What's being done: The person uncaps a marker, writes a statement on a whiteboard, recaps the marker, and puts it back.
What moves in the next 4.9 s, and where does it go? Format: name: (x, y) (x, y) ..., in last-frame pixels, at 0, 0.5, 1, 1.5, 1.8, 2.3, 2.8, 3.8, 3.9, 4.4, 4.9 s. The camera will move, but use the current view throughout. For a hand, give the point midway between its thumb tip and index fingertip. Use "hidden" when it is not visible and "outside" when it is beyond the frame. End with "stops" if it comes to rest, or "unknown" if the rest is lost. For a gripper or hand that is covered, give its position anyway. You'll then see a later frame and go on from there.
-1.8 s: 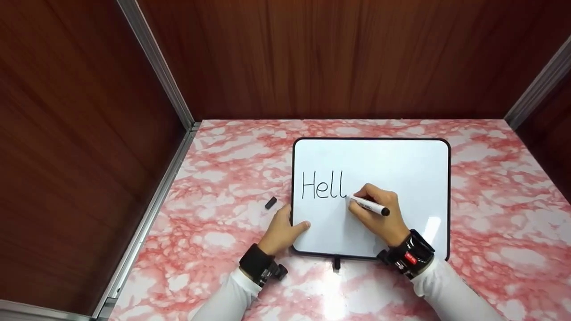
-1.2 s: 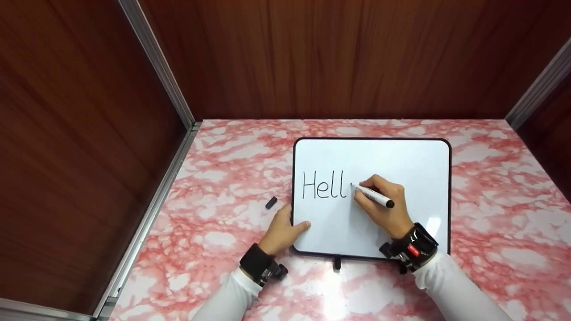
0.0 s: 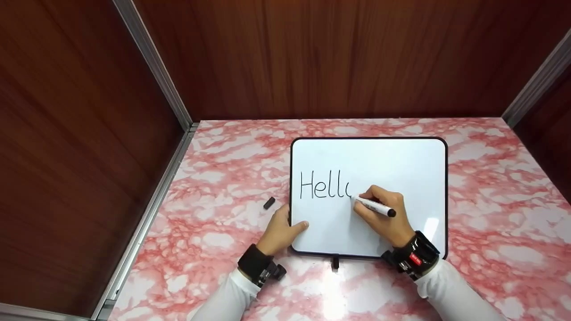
white marker with black end: (374, 206) (380, 202) (379, 196) (373, 194) (370, 196) (380, 196) (394, 197) (395, 201) stops
right hand: (364, 199) (369, 194) (368, 187) (362, 186) (359, 188) (367, 187) (383, 187) (382, 190) (382, 192) stops

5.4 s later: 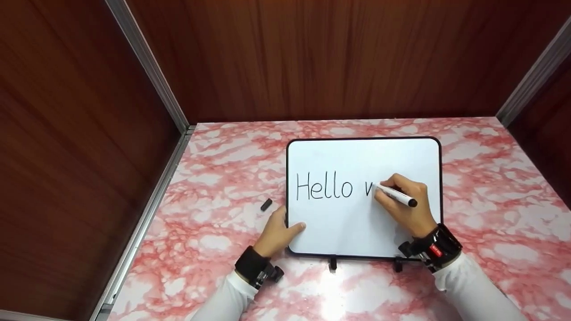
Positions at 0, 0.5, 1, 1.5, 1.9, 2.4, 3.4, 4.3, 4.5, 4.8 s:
white marker with black end: (395, 194) (397, 200) (399, 207) (401, 202) (401, 194) (409, 198) (406, 206) (414, 198) (410, 196) (405, 198)
right hand: (384, 187) (386, 193) (387, 199) (390, 193) (390, 187) (396, 189) (394, 198) (401, 190) (399, 188) (393, 189)

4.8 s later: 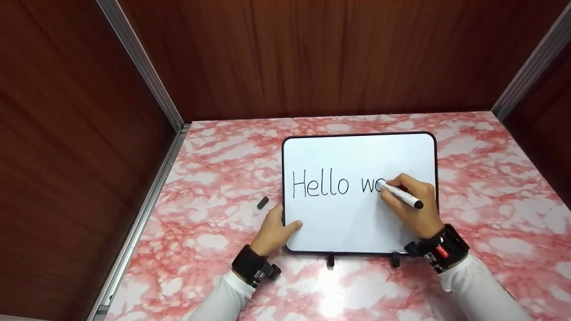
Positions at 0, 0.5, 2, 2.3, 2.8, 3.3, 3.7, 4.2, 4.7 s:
white marker with black end: (401, 194) (412, 193) (413, 203) (413, 203) (414, 196) (419, 193) (420, 193) (424, 185) (423, 184)
right hand: (389, 185) (399, 184) (402, 195) (401, 196) (402, 187) (407, 184) (408, 183) (412, 175) (412, 175)

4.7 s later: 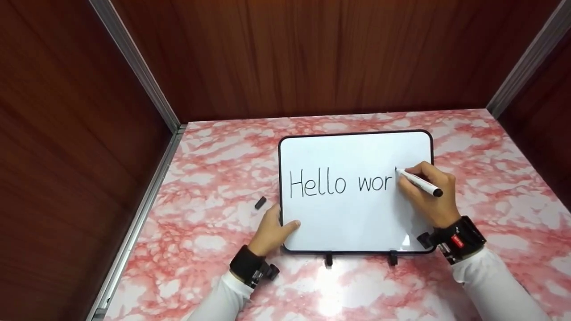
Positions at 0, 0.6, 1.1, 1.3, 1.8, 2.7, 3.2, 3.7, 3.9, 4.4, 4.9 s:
white marker with black end: (419, 182) (418, 192) (420, 201) (422, 201) (424, 200) (435, 192) (429, 192) (430, 199) (433, 200) (435, 200) (440, 193)
right hand: (408, 173) (407, 184) (410, 193) (411, 194) (413, 192) (423, 183) (417, 183) (418, 192) (420, 193) (423, 192) (427, 183)

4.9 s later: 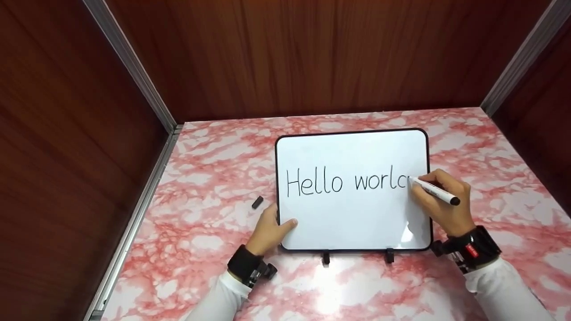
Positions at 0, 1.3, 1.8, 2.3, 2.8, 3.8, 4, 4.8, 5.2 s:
white marker with black end: (435, 191) (431, 182) (432, 190) (431, 198) (431, 200) (446, 181) (444, 181) (443, 191) (443, 196)
right hand: (422, 181) (419, 173) (419, 181) (420, 190) (419, 192) (431, 172) (430, 172) (429, 181) (430, 186)

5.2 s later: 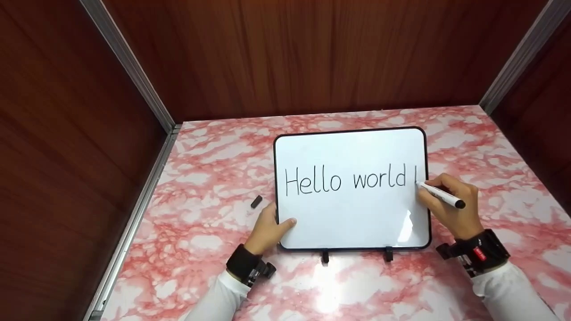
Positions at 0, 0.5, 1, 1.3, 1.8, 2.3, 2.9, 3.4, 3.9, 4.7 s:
white marker with black end: (442, 194) (442, 196) (440, 201) (440, 202) (440, 202) (442, 204) (433, 213) (423, 222) (420, 224) (411, 229)
left hand: (297, 209) (296, 209) (297, 208) (297, 209) (297, 208) (296, 209) (296, 210) (283, 199) (259, 186) (262, 195)
right hand: (428, 184) (428, 187) (428, 192) (427, 192) (428, 192) (427, 193) (417, 203) (407, 212) (402, 215) (394, 222)

